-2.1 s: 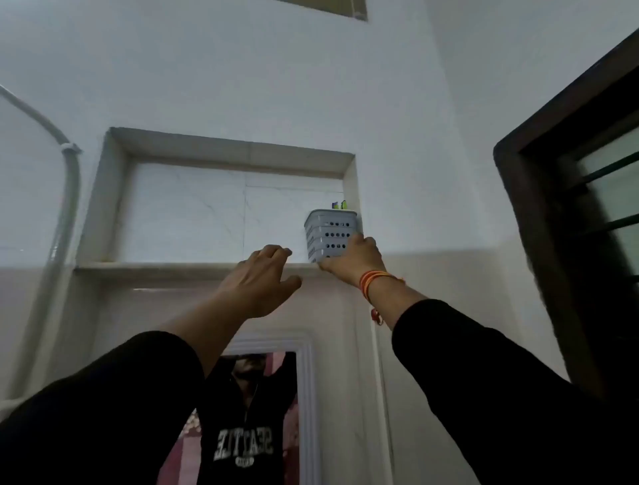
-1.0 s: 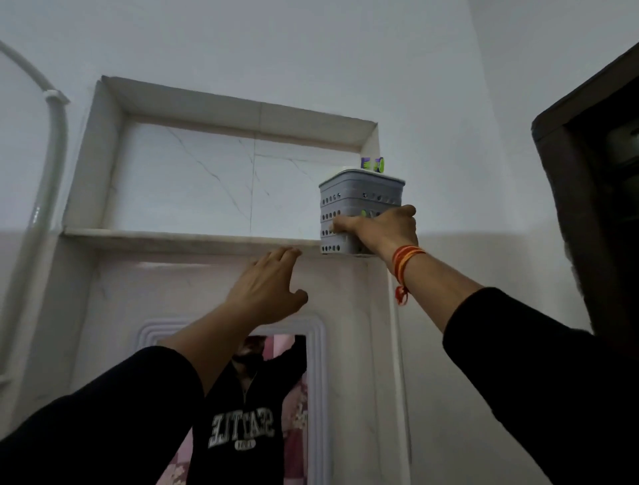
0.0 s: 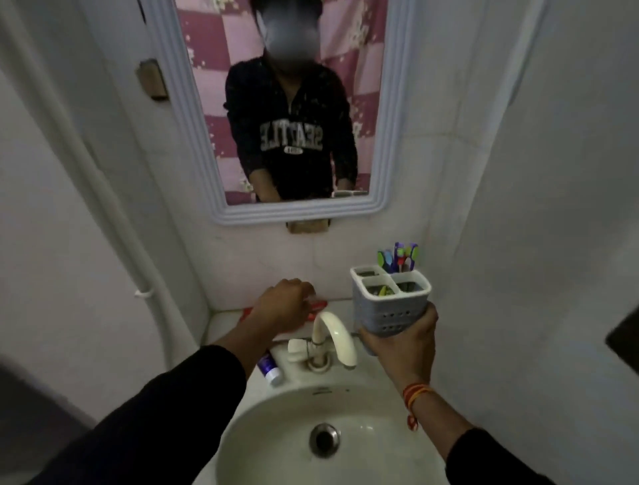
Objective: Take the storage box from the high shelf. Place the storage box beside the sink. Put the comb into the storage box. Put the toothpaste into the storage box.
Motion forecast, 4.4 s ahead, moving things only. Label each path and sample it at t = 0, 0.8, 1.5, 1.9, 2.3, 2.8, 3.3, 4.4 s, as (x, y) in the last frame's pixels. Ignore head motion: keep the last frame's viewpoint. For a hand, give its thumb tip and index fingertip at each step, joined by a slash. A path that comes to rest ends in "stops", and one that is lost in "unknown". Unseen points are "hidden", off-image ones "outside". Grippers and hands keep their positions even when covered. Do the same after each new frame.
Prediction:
grey perforated storage box: (390, 299) (373, 339) (371, 342) (374, 349) (372, 340) stops
small red tube: hidden (317, 309) (360, 289) (393, 324) (396, 350) stops
small red tube: hidden hidden (312, 286) (312, 286) (312, 302) (311, 311) (355, 277) (381, 345)
left hand: (314, 307)/(313, 297) (318, 313)/(310, 303) (366, 277)/(351, 278) (401, 307)/(386, 305) (356, 292)/(357, 293) (309, 316)/(305, 305) (353, 286)/(355, 274) (310, 299)/(303, 295)
right hand: (355, 328)/(417, 300) (340, 383)/(392, 342) (372, 353)/(377, 343) (353, 379)/(382, 344) (372, 356)/(382, 339) (378, 353)/(382, 341) (384, 350)/(382, 337) (363, 376)/(382, 342)

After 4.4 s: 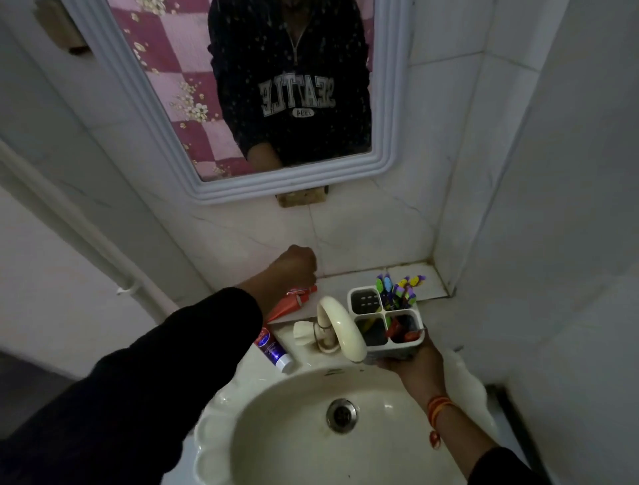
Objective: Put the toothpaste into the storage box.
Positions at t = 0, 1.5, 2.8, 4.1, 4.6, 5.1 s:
grey perforated storage box: (386, 321) (391, 333) (386, 323) stops
small red tube: hidden (363, 314) (380, 334) stops
small red tube: (288, 304) hidden (323, 277) (370, 330) stops
red and purple Colgate toothpaste tube: (272, 347) (272, 347) (272, 347) (275, 354) (273, 298) (363, 258)
left hand: (313, 279)/(305, 274) (375, 326)/(370, 309) (320, 290)/(327, 262) (278, 338)/(261, 325) (294, 305)/(280, 299) (372, 264)/(362, 259)
right hand: (376, 361)/(395, 324) (369, 359)/(390, 324) (381, 345)/(395, 319) (379, 366)/(394, 327) (371, 361)/(394, 323) (378, 357)/(394, 325)

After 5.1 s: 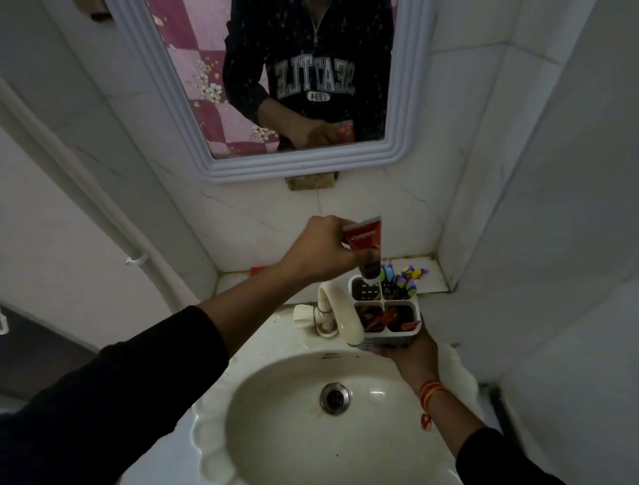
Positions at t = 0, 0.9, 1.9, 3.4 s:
grey perforated storage box: (385, 311) (384, 313) (384, 312) (414, 261)
red and purple Colgate toothpaste tube: (366, 245) (366, 292) stops
small red tube: (264, 270) (276, 271) (367, 276) hidden
left hand: (375, 251)/(366, 246) (289, 281)/(295, 267) (379, 268)/(369, 264) (378, 237)/(375, 244)
right hand: (374, 344)/(392, 315) (379, 331)/(394, 313) (392, 321)/(396, 312) (425, 286)/(439, 261)

